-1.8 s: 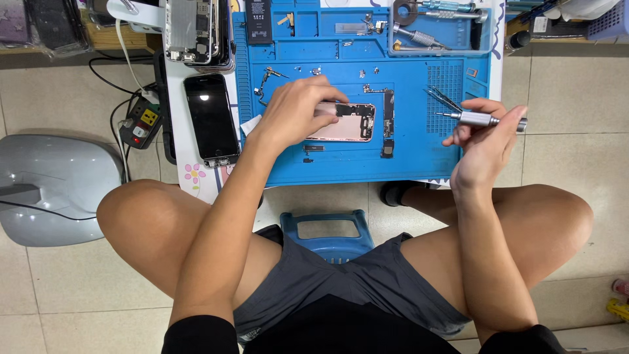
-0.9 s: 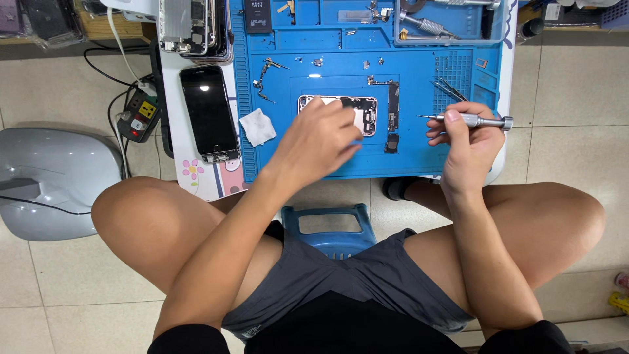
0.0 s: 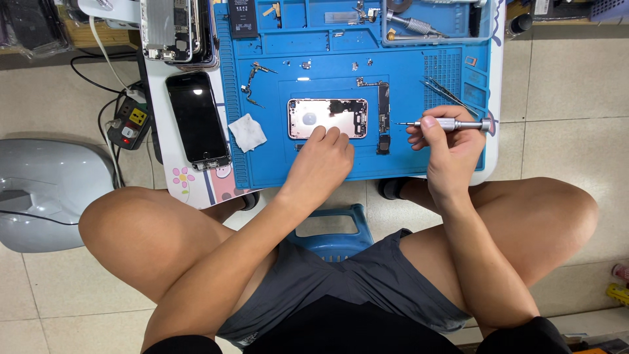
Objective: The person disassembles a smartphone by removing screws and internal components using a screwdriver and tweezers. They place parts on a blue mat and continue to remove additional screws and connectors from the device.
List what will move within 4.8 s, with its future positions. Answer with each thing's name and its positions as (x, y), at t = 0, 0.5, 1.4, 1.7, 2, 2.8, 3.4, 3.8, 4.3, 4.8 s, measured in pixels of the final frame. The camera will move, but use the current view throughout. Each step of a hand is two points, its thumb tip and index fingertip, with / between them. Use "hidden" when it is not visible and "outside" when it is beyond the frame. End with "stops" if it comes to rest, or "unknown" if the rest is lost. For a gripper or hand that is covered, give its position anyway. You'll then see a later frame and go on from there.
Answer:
silver precision screwdriver: (452, 125) (449, 119) (411, 147) (401, 148) (399, 146) (402, 142) (400, 142) (398, 141) (405, 133) (374, 148)
left hand: (335, 151)/(337, 157) (356, 143)/(356, 153) (343, 128)/(355, 134) (341, 128)/(354, 132) (342, 128)/(356, 131) (341, 125)/(353, 130) (343, 126)/(355, 130) (342, 126)/(355, 125) (320, 119)/(352, 105) (318, 119)/(351, 96)
right hand: (426, 114)/(424, 116) (426, 110)/(423, 113) (376, 141)/(387, 137) (367, 141)/(379, 137) (364, 137)/(375, 133) (371, 134)/(381, 129) (367, 133)/(377, 127) (365, 134)/(375, 129) (372, 124)/(382, 119) (348, 140)/(352, 136)

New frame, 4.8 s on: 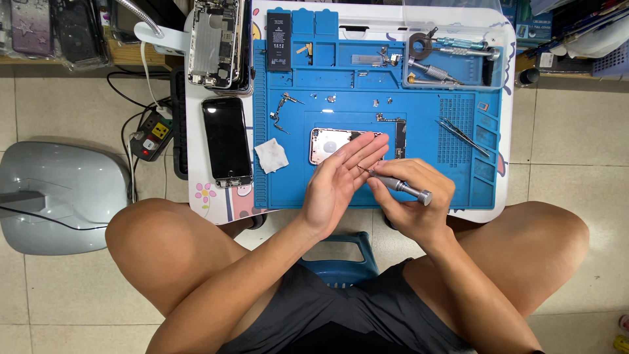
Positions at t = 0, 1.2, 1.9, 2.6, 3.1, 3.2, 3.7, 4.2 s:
silver precision screwdriver: (396, 184) (438, 164) (446, 175) (454, 205) (450, 202) (449, 202) (443, 181) (444, 151)
left hand: (344, 152)/(374, 133) (383, 171)/(386, 154) (385, 176)/(388, 163) (391, 191)/(399, 179) (391, 191)/(397, 179) (388, 190)/(395, 178) (386, 184)/(391, 168) (377, 171)/(380, 158)
right hand: (371, 174)/(375, 170) (414, 156)/(413, 156) (421, 168)/(420, 166) (416, 196)/(424, 191) (413, 193)/(421, 189) (413, 192)/(420, 188) (415, 174)/(415, 172) (421, 143)/(421, 143)

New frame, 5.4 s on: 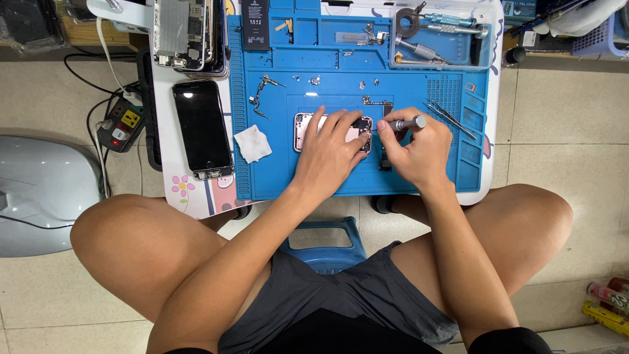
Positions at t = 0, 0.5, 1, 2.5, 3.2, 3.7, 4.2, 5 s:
silver precision screwdriver: (401, 125) (399, 125) (396, 125) (386, 119) (372, 125) (372, 123) hidden hidden

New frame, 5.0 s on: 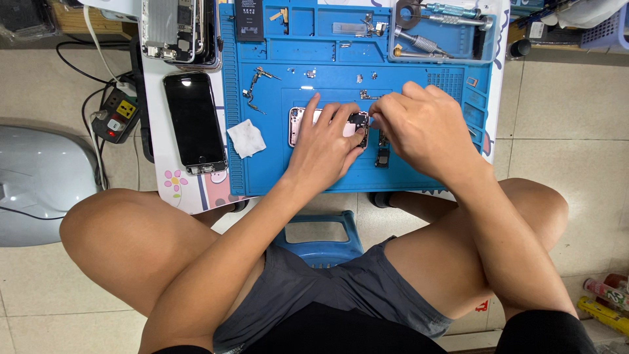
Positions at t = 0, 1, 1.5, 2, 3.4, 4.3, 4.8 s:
silver precision screwdriver: hidden hidden (387, 120) (451, 122) (455, 144) (446, 146) (443, 147)
left hand: (361, 148)/(362, 135) (360, 148)/(362, 134) (360, 150)/(361, 135) (360, 150)/(361, 134) (349, 140)/(354, 127) (329, 159)/(329, 168) (351, 160)/(344, 163)
right hand: (379, 112)/(385, 115) (377, 110)/(379, 113) (377, 122)/(379, 105) (431, 117)/(445, 102) (445, 133)/(438, 133) (434, 138)/(429, 139) (432, 138)/(426, 139)

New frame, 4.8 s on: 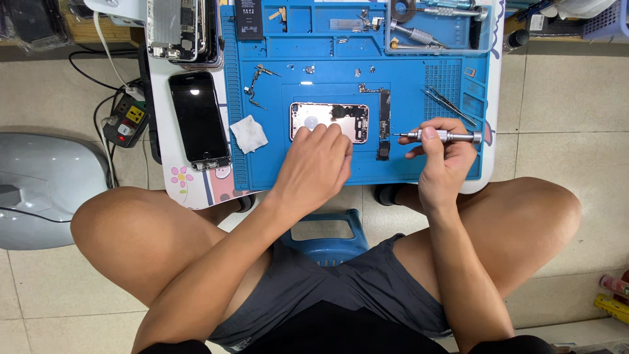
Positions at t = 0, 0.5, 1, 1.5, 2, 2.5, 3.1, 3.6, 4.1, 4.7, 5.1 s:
silver precision screwdriver: (439, 136) (422, 170) (427, 171) (429, 169) (427, 164) (429, 132) (398, 125) (395, 125) (392, 126) (387, 129) (390, 120)
left hand: (349, 153)/(342, 156) (359, 146)/(369, 152) (365, 152)/(374, 157) (369, 153)/(375, 156) (368, 150)/(374, 150) (354, 137)/(357, 130) (358, 142)/(358, 127) stops
right hand: (428, 127)/(423, 129) (397, 163)/(401, 158) (400, 162)/(405, 158) (400, 160)/(405, 158) (400, 155)/(405, 151) (409, 122)/(408, 124) (380, 120)/(384, 125) (378, 120)/(381, 124) (377, 120)/(379, 124) (369, 122)/(373, 125) (372, 121)/(393, 97)

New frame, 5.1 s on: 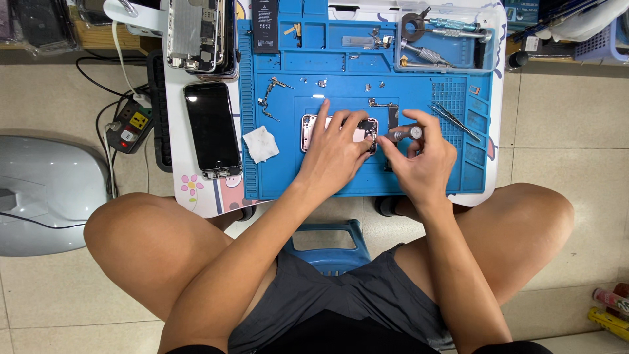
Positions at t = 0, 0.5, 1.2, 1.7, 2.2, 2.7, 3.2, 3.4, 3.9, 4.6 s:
silver precision screwdriver: (401, 134) (392, 139) (389, 136) (385, 138) (378, 139) (376, 136) (377, 136) hidden hidden hidden
right hand: (383, 134)/(405, 112) (391, 133)/(391, 131) (392, 128)/(394, 124) (392, 124)/(398, 126) (388, 140)/(383, 132) (377, 131)/(386, 128) stops

